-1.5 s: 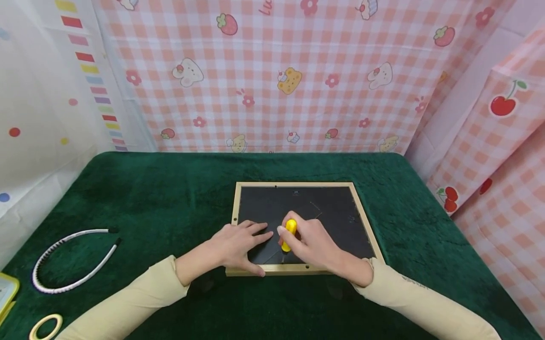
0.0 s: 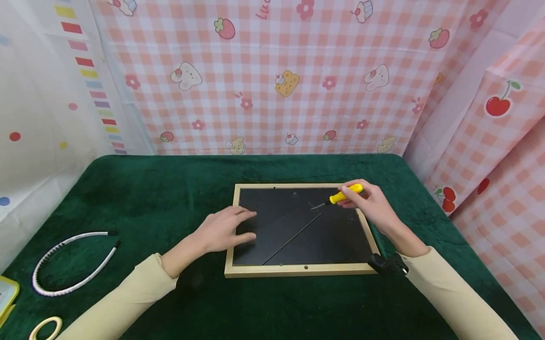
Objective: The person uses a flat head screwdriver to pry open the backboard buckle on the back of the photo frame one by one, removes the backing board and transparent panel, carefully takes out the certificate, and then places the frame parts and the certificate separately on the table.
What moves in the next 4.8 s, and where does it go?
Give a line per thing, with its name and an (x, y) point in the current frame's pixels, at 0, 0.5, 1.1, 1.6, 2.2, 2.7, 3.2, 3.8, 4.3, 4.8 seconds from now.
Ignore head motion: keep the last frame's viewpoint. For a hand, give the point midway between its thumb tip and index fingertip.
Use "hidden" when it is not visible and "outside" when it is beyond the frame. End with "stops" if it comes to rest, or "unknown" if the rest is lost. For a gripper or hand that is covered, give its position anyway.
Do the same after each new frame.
yellow-handled screwdriver: (336, 198) (381, 202) (395, 222) (397, 230) (405, 235) (405, 237) (402, 242) (408, 242) stops
wooden photo frame: (299, 229) (299, 228) (296, 230) (278, 236) (273, 244) stops
black backing board: (299, 226) (299, 226) (296, 228) (278, 234) (273, 242) stops
left hand: (254, 222) (239, 203) (237, 210) (219, 218) (214, 223) (213, 223) (213, 223) (212, 219) (213, 201) (215, 201)
right hand: (336, 189) (384, 190) (399, 210) (403, 219) (409, 226) (408, 231) (407, 234) (337, 219) (280, 233) (273, 232)

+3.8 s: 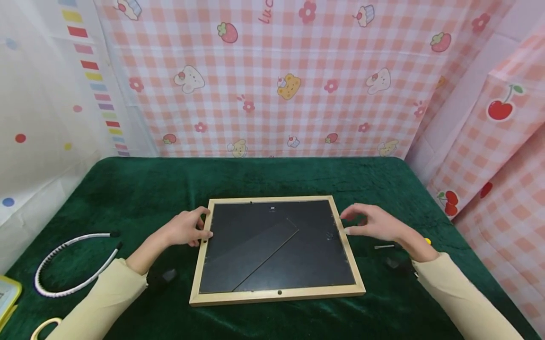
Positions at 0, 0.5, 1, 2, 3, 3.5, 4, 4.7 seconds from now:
black backing board: (273, 246) (273, 246) (274, 245) (274, 242) (299, 241) (301, 241) stops
left hand: (214, 221) (215, 203) stops
right hand: (338, 221) (282, 235) (275, 234) (272, 232) (297, 227) (335, 198) (346, 204) (355, 209)

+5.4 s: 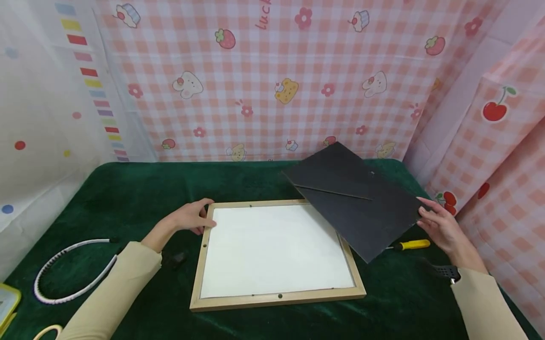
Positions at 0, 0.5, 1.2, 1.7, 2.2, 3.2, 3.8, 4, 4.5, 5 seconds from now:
black backing board: (355, 196) (375, 187) (382, 192) (382, 194) stops
right hand: (411, 203) (427, 205) (431, 212) (425, 215) unknown

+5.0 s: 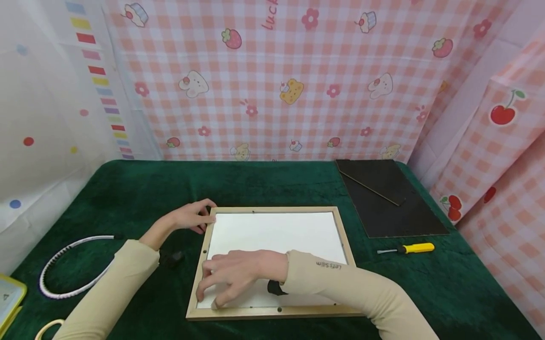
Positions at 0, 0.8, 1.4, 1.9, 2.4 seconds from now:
pink-bordered certificate: (277, 244) (275, 247) (288, 254) (319, 219) (336, 222)
right hand: (210, 296) (216, 286) (264, 222) (342, 186) (364, 198)

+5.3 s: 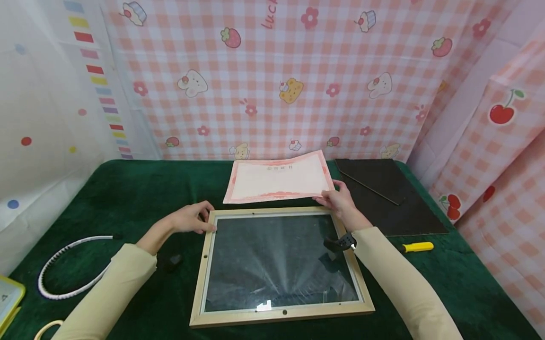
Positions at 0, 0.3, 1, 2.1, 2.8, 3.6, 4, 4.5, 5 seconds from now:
transparent plastic panel: (279, 262) (279, 262) (279, 262) (279, 262) (277, 259) (277, 252) (278, 253) (280, 248) (305, 248)
left hand: (217, 218) (217, 219) (217, 218) (216, 215) (215, 206) (214, 203) (215, 203) (217, 206) (218, 213)
right hand: (324, 186) (327, 184) (330, 184) (251, 314) (254, 312) (209, 297) (209, 295) (225, 279) (269, 236)

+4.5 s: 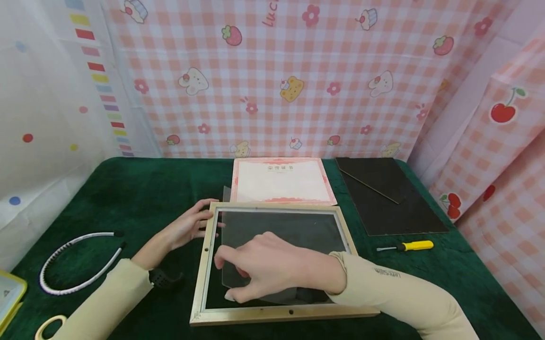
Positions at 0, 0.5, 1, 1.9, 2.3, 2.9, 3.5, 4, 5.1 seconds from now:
transparent plastic panel: (280, 246) (305, 246) (340, 214) (398, 227) (399, 221) (375, 188) (315, 180) (257, 184) (193, 186)
left hand: (217, 204) (218, 211) (220, 214) (221, 214) (218, 216) (216, 226) (209, 270) (206, 287) (206, 288)
right hand: (225, 276) (269, 233) (353, 180) (469, 189) (465, 192) (449, 175) (377, 175) (320, 171) (242, 179)

